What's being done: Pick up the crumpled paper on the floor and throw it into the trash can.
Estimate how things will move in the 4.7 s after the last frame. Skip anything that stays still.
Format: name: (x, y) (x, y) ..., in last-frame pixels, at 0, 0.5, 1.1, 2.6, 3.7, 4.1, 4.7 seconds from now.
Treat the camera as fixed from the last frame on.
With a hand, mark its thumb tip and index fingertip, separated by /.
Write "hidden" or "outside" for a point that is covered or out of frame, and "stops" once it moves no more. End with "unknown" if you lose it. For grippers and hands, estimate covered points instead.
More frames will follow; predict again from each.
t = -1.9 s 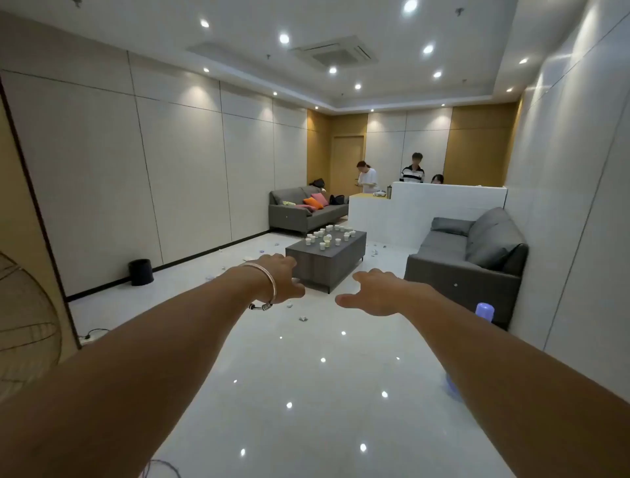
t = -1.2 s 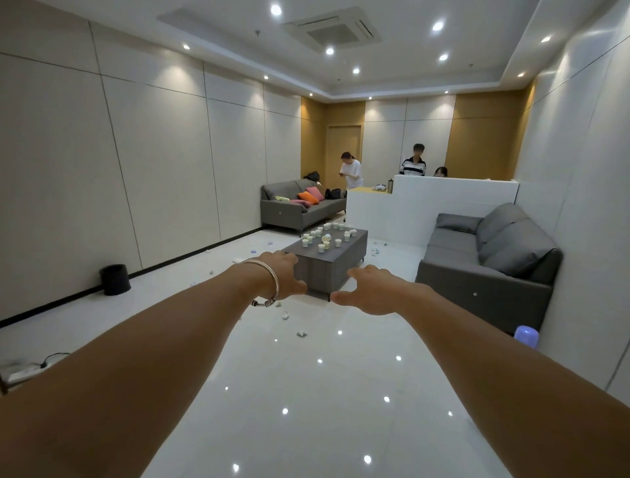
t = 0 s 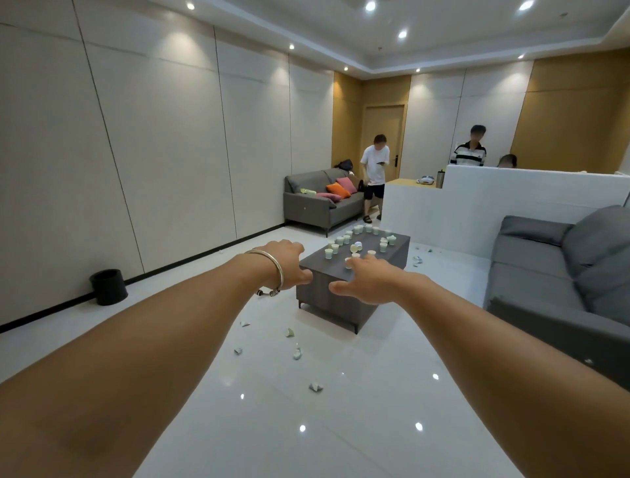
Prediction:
crushed blue and white paper cup: (316, 387) (316, 387) (316, 387) (316, 387) (303, 366) (282, 369) (260, 337)
crushed blue paper cup with a white base: (296, 353) (296, 353) (296, 353) (296, 353) (296, 353) (296, 353) (270, 330)
left hand: (310, 271)/(299, 253) (318, 228)/(312, 213) (310, 217)/(305, 210) (304, 322)/(300, 321) (301, 361)/(296, 362) (284, 365)/(280, 364) (263, 334)/(258, 333)
right hand: (327, 285)/(346, 263) (327, 233)/(337, 224) (317, 220)/(324, 215) (308, 329)/(311, 328) (301, 365)/(301, 360) (299, 360)/(294, 347) (267, 333)/(267, 329)

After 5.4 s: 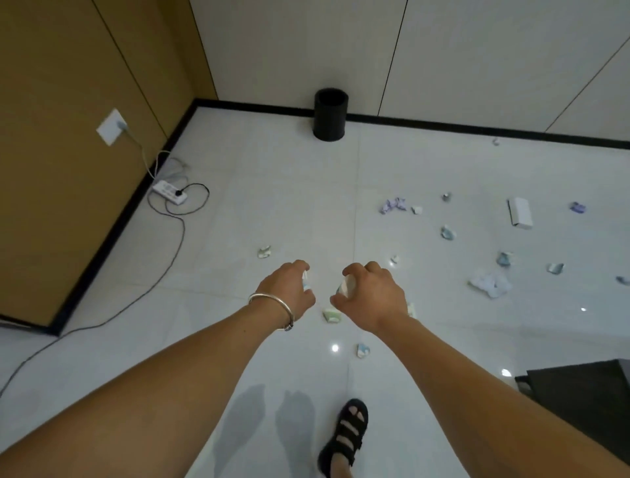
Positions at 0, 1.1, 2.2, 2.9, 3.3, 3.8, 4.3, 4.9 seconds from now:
crushed blue and white paper cup: (305, 281) (293, 84) (320, 58) (324, 107) (324, 107) hidden hidden hidden
crushed blue paper cup with a white base: (346, 286) (326, 75) (341, 38) (338, 81) hidden hidden hidden hidden
left hand: (310, 288)/(306, 263) (291, 63)/(291, 55) (324, 29)/(320, 27) (326, 82)/(320, 82) (308, 84)/(301, 86) (278, 82)/(265, 85) (271, 115)/(259, 126) (283, 200)/(281, 217)
right hand: (332, 291)/(344, 267) (316, 72)/(327, 67) (334, 34)/(340, 33) (332, 79)/(337, 78) (328, 84)/(330, 83) (285, 77)/(277, 76) (272, 104)/(256, 109) (273, 186)/(256, 196)

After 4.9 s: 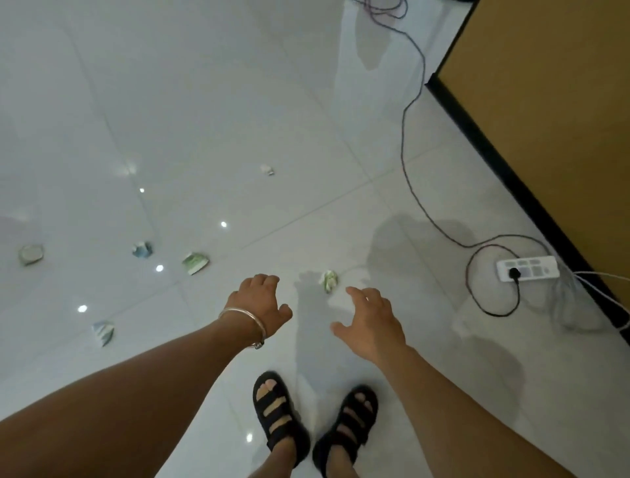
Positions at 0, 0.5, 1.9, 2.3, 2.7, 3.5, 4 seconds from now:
crumpled green and white paper cup: (329, 281) (329, 281) (226, 188) (233, 201) (234, 236) (80, 446) outside
small white paper wad: (269, 172) (269, 172) (269, 172) (269, 172) (264, 189) (48, 347) outside
left hand: (287, 302)/(274, 274) (297, 259)/(282, 247) (218, 172)/(213, 176) (224, 186)/(223, 192) (223, 225)/(223, 231) (38, 454)/(39, 469) outside
right hand: (330, 320)/(349, 284) (328, 277)/(326, 249) (235, 180)/(222, 154) (258, 164)/(253, 150) (261, 192)/(258, 189) (49, 357)/(29, 369) outside

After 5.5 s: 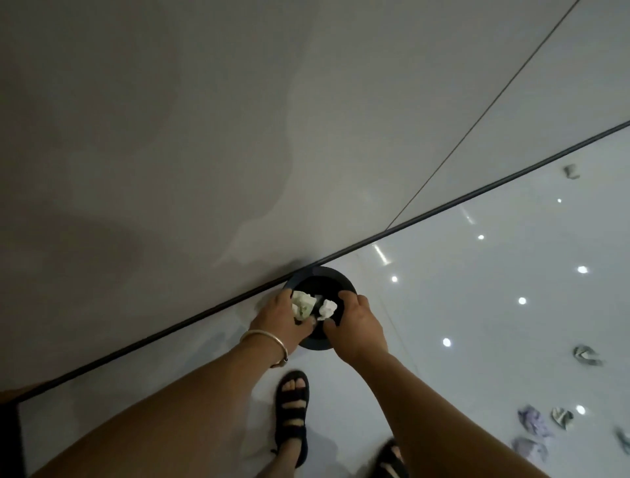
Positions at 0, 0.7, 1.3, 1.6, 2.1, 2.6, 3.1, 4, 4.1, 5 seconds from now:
left hand: (311, 318)/(297, 293) (403, 362)/(391, 323) outside outside outside outside outside outside outside outside
right hand: (326, 316)/(338, 291) (453, 411)/(473, 382) outside unknown

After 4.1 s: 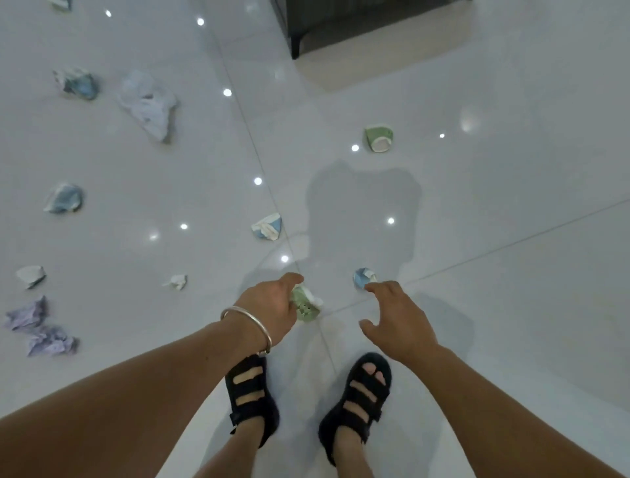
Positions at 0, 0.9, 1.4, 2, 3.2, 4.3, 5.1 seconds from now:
flattened green paper cup: (305, 303) (255, 297) outside hidden hidden outside hidden
balled-up blue paper cup: (364, 278) (308, 276) (33, 286) hidden hidden outside hidden
left hand: (294, 296)/(303, 272) (252, 300)/(247, 294) outside unknown
right hand: (358, 317)/(365, 281) (310, 285)/(304, 263) (41, 312)/(14, 238) unknown

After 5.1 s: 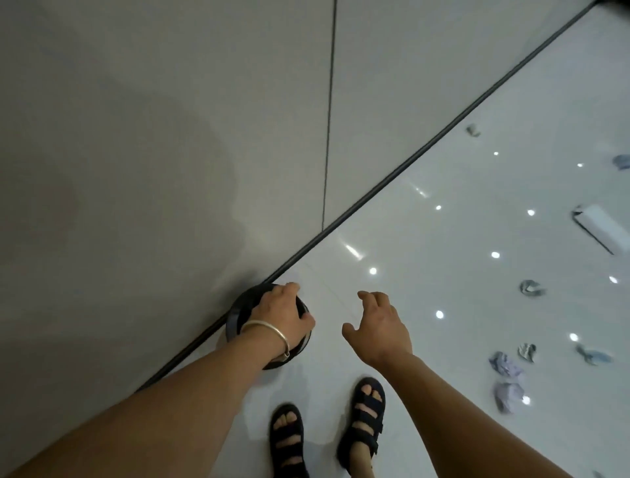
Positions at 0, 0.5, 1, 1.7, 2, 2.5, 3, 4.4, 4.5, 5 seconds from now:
crumpled lilac paper: (508, 396) (508, 396) (508, 396) (508, 396) (511, 392) (539, 394) (474, 355) (476, 382) (483, 377) (511, 331)
crumpled lilac paper: (505, 365) (505, 365) (505, 365) (505, 365) (505, 365) (505, 365) (505, 364) (491, 420) (498, 414) (538, 344)
left hand: (309, 310)/(295, 283) (530, 410)/(511, 351) outside (538, 388)/(530, 363) (504, 386)/(500, 366) (549, 386)/(536, 381) (478, 357)/(474, 351) (482, 383)/(473, 376) (490, 379)/(480, 371) (521, 333)/(507, 322)
right hand: (344, 319)/(361, 287) outside outside (549, 416)/(569, 409) (501, 399)/(519, 389) (530, 398)/(536, 386) (502, 373)/(521, 354) (494, 420)/(496, 411) (502, 414)/(504, 404) (549, 352)/(546, 331)

